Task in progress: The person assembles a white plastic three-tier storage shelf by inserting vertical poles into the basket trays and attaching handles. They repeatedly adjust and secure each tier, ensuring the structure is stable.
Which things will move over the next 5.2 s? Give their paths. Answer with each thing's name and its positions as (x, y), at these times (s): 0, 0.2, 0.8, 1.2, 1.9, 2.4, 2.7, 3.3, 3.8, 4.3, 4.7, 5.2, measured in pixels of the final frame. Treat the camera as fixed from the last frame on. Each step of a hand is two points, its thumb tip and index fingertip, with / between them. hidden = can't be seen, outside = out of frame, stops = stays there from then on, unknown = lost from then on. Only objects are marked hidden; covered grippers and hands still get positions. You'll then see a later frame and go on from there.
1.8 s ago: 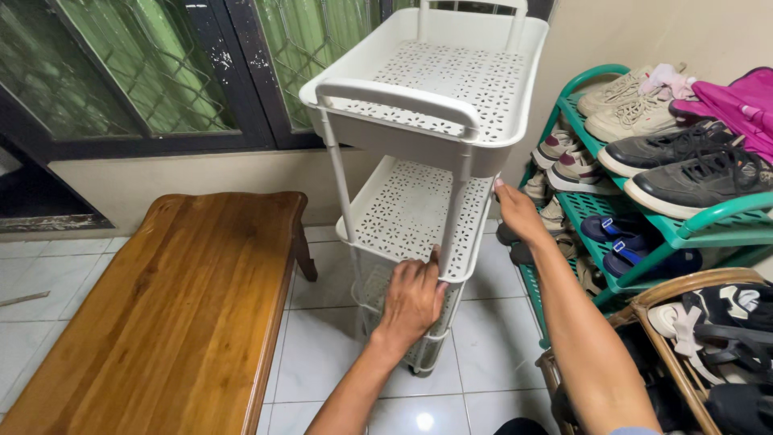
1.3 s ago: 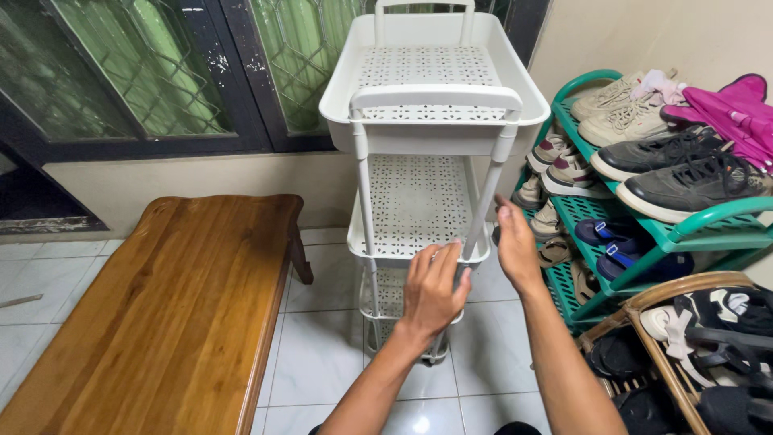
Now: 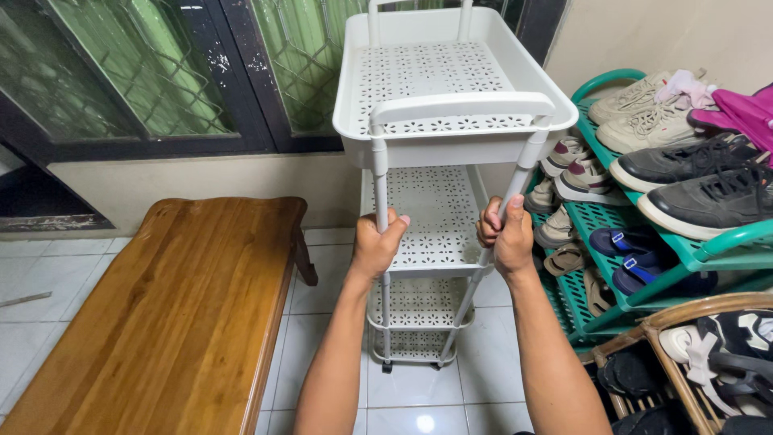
left hand: (405, 219)/(387, 240) (402, 214)/(391, 235) (405, 185)/(389, 206) (406, 185)/(385, 207) (405, 189)/(382, 210) (396, 267)/(371, 246) (385, 265)/(380, 259) (386, 281)/(357, 265) (392, 285)/(392, 297) stops
right hand: (522, 196)/(498, 226) (518, 198)/(493, 223) (519, 200)/(495, 225) (518, 200)/(496, 226) (518, 201)/(493, 227) (516, 201)/(494, 227) (516, 201)/(494, 227) (517, 201)/(493, 227) (515, 202)/(491, 227) (516, 204)/(493, 228) (507, 267)/(525, 255) (450, 278)/(454, 289)

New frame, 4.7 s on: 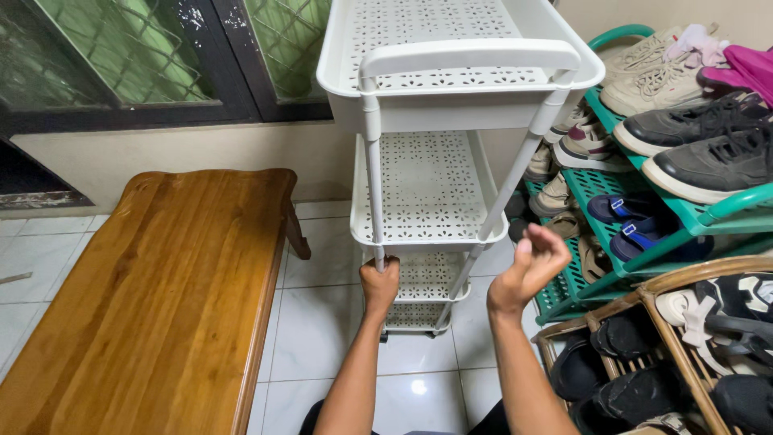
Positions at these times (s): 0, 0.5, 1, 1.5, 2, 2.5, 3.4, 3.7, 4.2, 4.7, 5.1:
left hand: (392, 257)/(390, 269) (391, 256)/(389, 268) (391, 257)/(389, 270) (391, 257)/(389, 270) (393, 258)/(389, 272) (393, 271)/(380, 272) (387, 310)/(380, 312) (385, 309)/(380, 311) (389, 319)/(374, 307) (390, 267)/(386, 271) (390, 262)/(390, 273)
right hand: (514, 241)/(534, 229) (451, 252)/(455, 263) (456, 249)/(454, 262) (457, 249)/(455, 261) (454, 249)/(453, 263) (452, 248)/(452, 261) (453, 247)/(453, 263) (453, 249)/(452, 262) (453, 248)/(452, 264) (475, 298)/(489, 285) (441, 320)/(454, 308)

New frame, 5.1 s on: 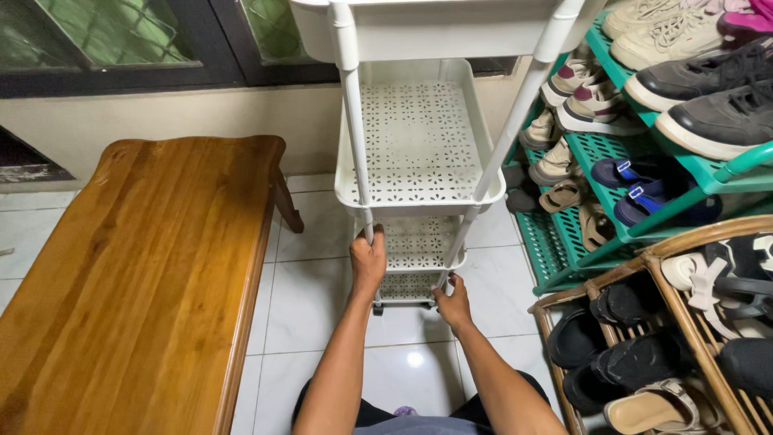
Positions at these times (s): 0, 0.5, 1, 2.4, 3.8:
white plastic tiered storage cart: (418, 140) (417, 140) (419, 140) (422, 129) (426, 126)
left hand: (380, 225)/(381, 238) (378, 224)/(379, 239) (377, 225)/(379, 243) (323, 194)/(286, 169) (414, 8)/outside
right hand: (436, 288)/(450, 275) (432, 267)/(429, 276) (432, 267)/(434, 269) (545, 185)/(556, 170) outside

